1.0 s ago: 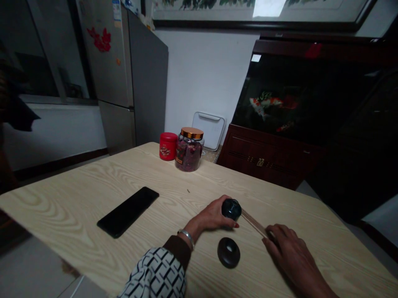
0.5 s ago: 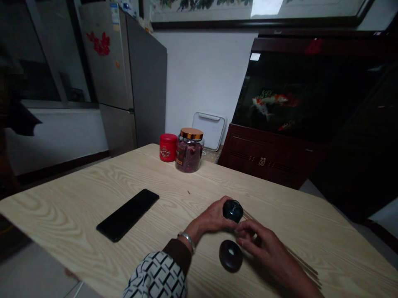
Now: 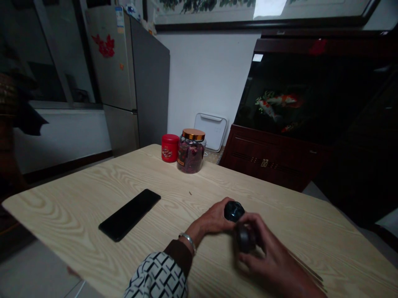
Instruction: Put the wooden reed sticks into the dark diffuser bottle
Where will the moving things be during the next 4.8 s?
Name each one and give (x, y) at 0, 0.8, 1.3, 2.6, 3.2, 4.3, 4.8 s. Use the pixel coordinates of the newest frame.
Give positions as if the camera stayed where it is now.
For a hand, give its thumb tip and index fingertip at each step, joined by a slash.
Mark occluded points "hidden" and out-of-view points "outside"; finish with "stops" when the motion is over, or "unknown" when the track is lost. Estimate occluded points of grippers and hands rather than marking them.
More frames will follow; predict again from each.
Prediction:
dark glass diffuser bottle: (234, 214) (232, 213) (233, 214) (232, 213) (239, 221) (239, 221) (232, 212)
round dark brown diffuser cap: (235, 232) (239, 200) (240, 201) (238, 200) (245, 204) (245, 204) (237, 200)
left hand: (239, 230)/(237, 205) (240, 232)/(237, 204) (241, 232)/(238, 203) (240, 234)/(237, 200) (243, 201)/(222, 214) (227, 163)/(222, 186) (240, 224)/(236, 206)

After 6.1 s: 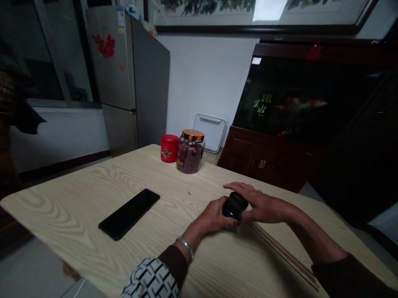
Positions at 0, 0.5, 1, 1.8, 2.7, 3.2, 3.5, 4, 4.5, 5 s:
round dark brown diffuser cap: (239, 201) (251, 186) (234, 249) (231, 248) stops
wooden reed stick: hidden hidden hidden hidden (276, 174) (273, 176) (269, 176) (252, 178) (244, 181) (241, 179)
right hand: (236, 215)/(227, 189) (247, 199)/(247, 182) (235, 261)/(243, 250) (264, 230)/(264, 233) (276, 173)/(277, 174) (270, 176)/(271, 177) (266, 177)/(267, 178) (250, 182)/(249, 183) (241, 187)/(241, 189) (254, 219)/(254, 217)

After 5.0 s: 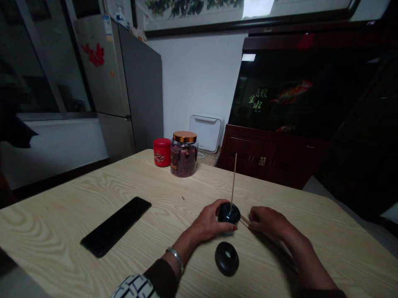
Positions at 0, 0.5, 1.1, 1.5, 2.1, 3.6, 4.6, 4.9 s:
wooden reed stick: hidden hidden (268, 218) (289, 178) (267, 178) (248, 180) stops
wooden reed stick: hidden hidden hidden hidden hidden hidden (270, 206) (298, 178)
right hand: (253, 223)/(254, 221) (255, 224)/(254, 224) (261, 197)/(262, 200) (293, 173)/(296, 175) (266, 178)/(268, 179) (258, 226)/(255, 226) (267, 196)/(268, 198) (299, 175)/(303, 176)

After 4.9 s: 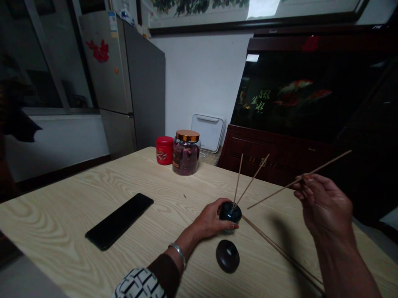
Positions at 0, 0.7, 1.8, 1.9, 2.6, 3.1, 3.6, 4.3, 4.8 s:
wooden reed stick: (300, 179) (278, 177) (254, 180) (254, 180) (254, 180) (254, 180) (254, 180) (254, 180) hidden
wooden reed stick: hidden hidden hidden hidden hidden (275, 219) (289, 176) (268, 177) (250, 181)
right hand: (302, 176)/(306, 177) (276, 177)/(278, 177) (253, 196)/(251, 198) (253, 201)/(253, 204) (259, 228)/(257, 227) (268, 205)/(268, 206) (289, 174)/(294, 174) (265, 180)/(268, 179) (246, 187)/(247, 186)

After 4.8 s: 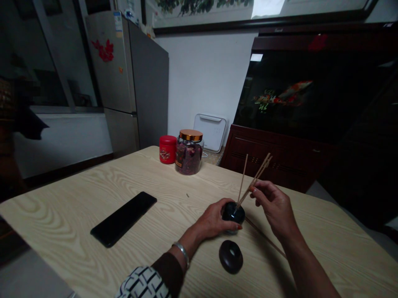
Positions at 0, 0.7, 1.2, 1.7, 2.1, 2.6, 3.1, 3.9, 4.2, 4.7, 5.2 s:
wooden reed stick: hidden hidden hidden hidden (292, 188) (287, 180) (273, 181) hidden hidden hidden hidden
wooden reed stick: hidden hidden hidden hidden (281, 256) (281, 256) (281, 256) (281, 256) (281, 256) (260, 222) (289, 183)
right hand: (251, 187)/(252, 187) (254, 202)/(254, 205) (264, 232)/(262, 232) (264, 231)/(261, 231) (295, 183)/(296, 185) (290, 178)/(294, 180) (273, 180)/(275, 181) (254, 200)/(254, 203) (266, 232)/(263, 232) (262, 222)/(262, 224) (285, 184)/(286, 181)

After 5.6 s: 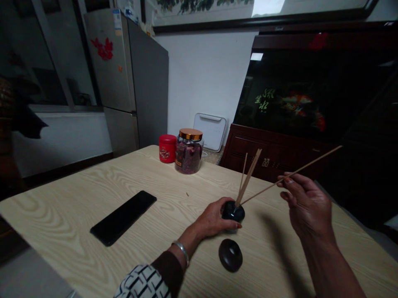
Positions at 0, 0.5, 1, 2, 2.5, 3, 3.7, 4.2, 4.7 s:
dark glass diffuser bottle: (233, 214) (233, 215) (232, 215) (236, 208) (240, 196) (240, 196) (240, 196) (240, 196) hidden
wooden reed stick: (291, 175) (275, 174) (255, 177) hidden hidden hidden hidden hidden hidden
left hand: (242, 229)/(237, 202) (242, 229)/(236, 202) (242, 229)/(237, 202) (237, 234)/(226, 191) (230, 213)/(227, 199) (242, 176)/(237, 135) (238, 186)/(233, 132) (228, 201)/(226, 195) (233, 220)/(224, 192)
right hand: (285, 178)/(287, 175) (267, 180)/(268, 177) (250, 186)/(250, 185) (234, 209)/(235, 197) (247, 200)/(251, 197) (358, 181)/(341, 135) outside/(357, 136) (266, 193)/(261, 186) unknown

